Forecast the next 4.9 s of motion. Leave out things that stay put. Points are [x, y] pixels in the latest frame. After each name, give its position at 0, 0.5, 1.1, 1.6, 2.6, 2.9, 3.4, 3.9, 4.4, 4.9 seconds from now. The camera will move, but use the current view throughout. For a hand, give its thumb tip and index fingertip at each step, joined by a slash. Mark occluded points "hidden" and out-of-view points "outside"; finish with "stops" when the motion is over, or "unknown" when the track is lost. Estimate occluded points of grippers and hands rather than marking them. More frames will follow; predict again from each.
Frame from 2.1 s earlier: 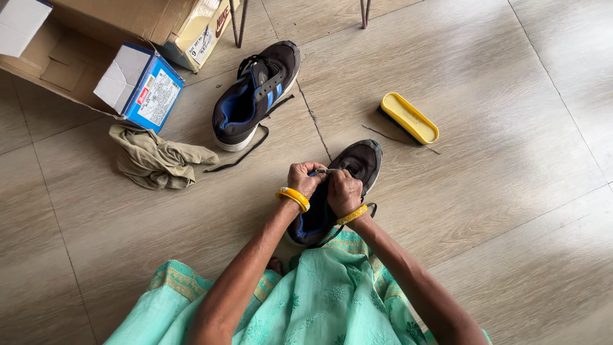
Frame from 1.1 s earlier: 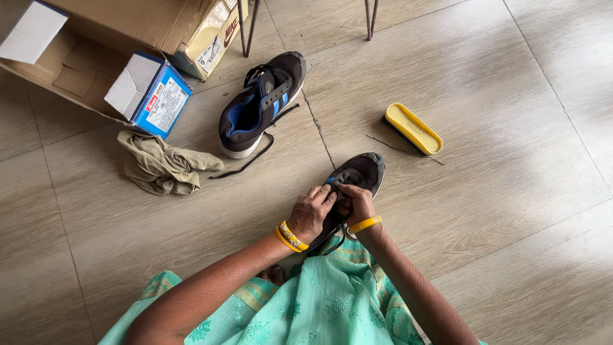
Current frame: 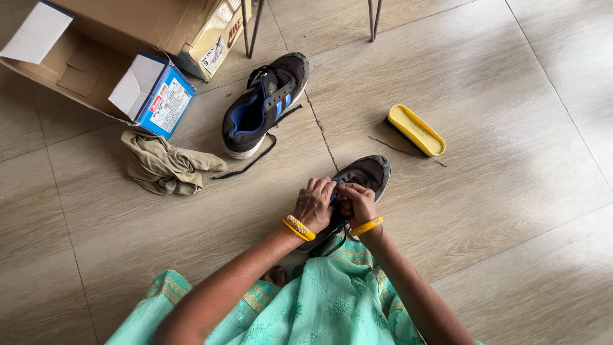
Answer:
left hand: [328, 204]/[333, 181] [330, 175]/[329, 172] [337, 168]/[337, 165] [343, 173]/[340, 168] [341, 172]/[340, 169] [339, 171]/[338, 168] stops
right hand: [343, 186]/[342, 189] [343, 184]/[344, 178] [345, 181]/[346, 175] [347, 177]/[348, 172] [348, 174]/[347, 173] [345, 175]/[343, 175] [344, 170]/[344, 175] [344, 178]/[348, 173] [340, 178]/[343, 175] [344, 173]/[346, 174]

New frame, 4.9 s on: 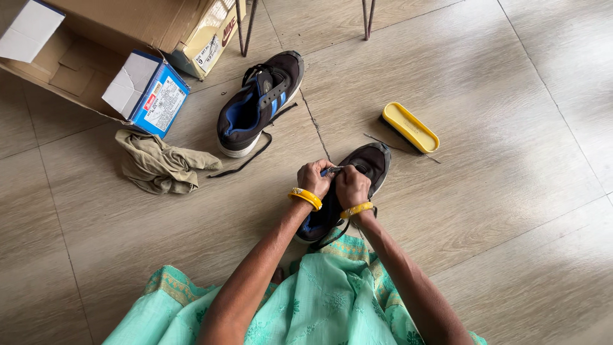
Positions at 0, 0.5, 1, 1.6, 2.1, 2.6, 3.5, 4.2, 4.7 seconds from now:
black shoelace: [345, 227] [377, 207] [366, 209] [351, 212] [349, 215] [346, 215] [344, 218] stops
left hand: [336, 171]/[333, 168] [333, 172]/[332, 167] [332, 181]/[333, 173] [331, 196]/[337, 180] [336, 204]/[336, 179] [335, 203]/[341, 174] [336, 173]/[333, 174] [337, 179]/[337, 174] [331, 168]/[332, 167]
right hand: [341, 171]/[343, 173] [336, 186]/[338, 177] [340, 176]/[339, 176] [350, 180]/[344, 179] [345, 184]/[344, 183] [347, 183]/[349, 184] [340, 183]/[337, 183] stops

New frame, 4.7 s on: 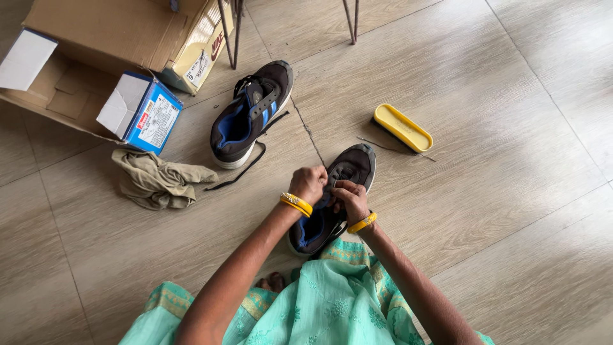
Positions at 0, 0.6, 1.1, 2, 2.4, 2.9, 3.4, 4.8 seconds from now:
left hand: [324, 176]/[325, 175] [319, 178]/[317, 178] [316, 185]/[320, 180] [331, 177]/[329, 174] [327, 172]/[327, 175] [326, 170]/[327, 171] [318, 163]/[319, 166] [320, 164]/[320, 180]

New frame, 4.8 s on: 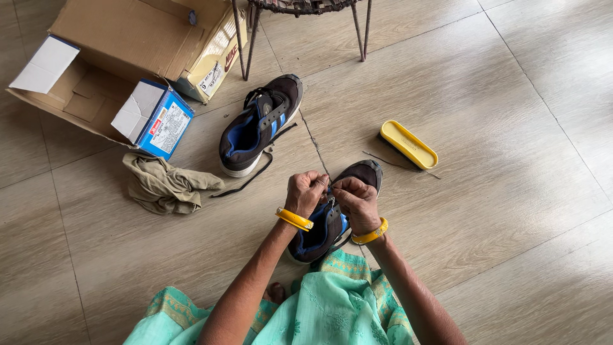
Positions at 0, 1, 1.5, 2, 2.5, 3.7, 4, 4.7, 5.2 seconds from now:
thin piece of wire: [399, 166] [399, 166] [399, 166] [399, 166] [399, 166] [399, 166] [401, 166] [401, 213] [360, 236]
black shoelace: [345, 235] [354, 228] [353, 227] [347, 231] [370, 222] [357, 225] [360, 221] [358, 220] [353, 234]
left hand: [328, 174]/[327, 189] [332, 210]/[329, 193] [331, 194]/[329, 192] [322, 181]/[326, 184] [322, 184]/[325, 185] [329, 186]/[326, 185] stops
right hand: [337, 191]/[336, 191] [353, 191]/[352, 190] [354, 191]/[353, 190] [338, 198]/[337, 193] [333, 192]/[336, 190] [363, 172]/[365, 176] [383, 159]/[385, 160] [388, 177]/[394, 176] [348, 209]/[343, 207]

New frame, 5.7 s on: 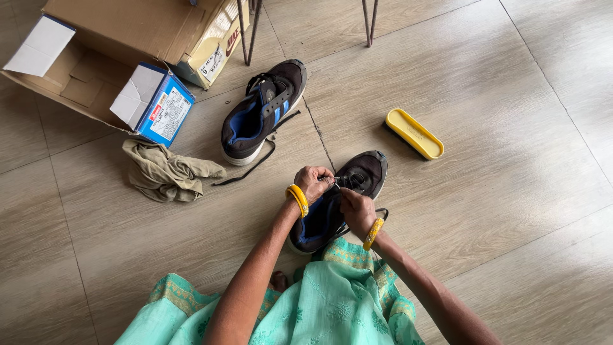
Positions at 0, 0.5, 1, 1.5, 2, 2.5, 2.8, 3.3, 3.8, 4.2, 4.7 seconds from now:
black sneaker with blue stripes: [338, 202] [339, 202] [339, 201] [339, 204] [340, 204] [344, 208] [345, 207] [345, 207] [345, 207] [331, 186] [328, 183]
thin piece of wire: [356, 211] [358, 212] [368, 230] [368, 231] [364, 231] [378, 231] [376, 232] [377, 235] [365, 215] hidden hidden
black shoelace: [369, 213] [371, 214] [355, 224] [357, 227] [355, 226] [362, 231] [363, 232] [364, 231] [362, 231] [352, 198] [352, 198]
left hand: [334, 180]/[333, 181] [333, 179]/[333, 181] [333, 181]/[332, 176] [334, 178]/[332, 179] [337, 182]/[336, 182] [339, 185]/[339, 187] [334, 186]/[334, 185] [339, 188]/[339, 187] [336, 185]/[336, 185] [313, 166]/[313, 166] [326, 184]/[309, 160]
right hand: [343, 198]/[339, 189] [343, 195]/[340, 189] [339, 191]/[335, 190] [340, 193]/[337, 197] [345, 197]/[339, 192] [350, 200]/[341, 195] [354, 199]/[344, 197] [353, 198]/[343, 196] [345, 196]/[343, 192] [378, 199]/[371, 196] [364, 165]/[367, 154]

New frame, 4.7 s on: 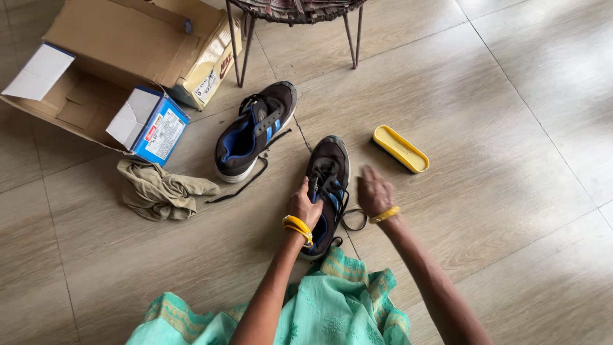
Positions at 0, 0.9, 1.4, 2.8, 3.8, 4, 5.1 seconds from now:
black sneaker with blue stripes: [325, 196] [314, 203] [312, 203] [315, 205] [316, 203] [316, 206] [320, 207]
black shoelace: [346, 209] [325, 210] [344, 172] [344, 176] [337, 179] [334, 181] [337, 170]
left hand: [323, 197]/[306, 174] [313, 180]/[317, 176] [301, 182]/[317, 182] [308, 187]/[318, 170] [319, 179]/[314, 178] stops
right hand: [359, 178]/[362, 167] [330, 185]/[326, 176] [428, 123]/[422, 134] [377, 165]/[376, 154] [349, 175]/[349, 174] [351, 176]/[348, 166] [362, 164]/[365, 168]

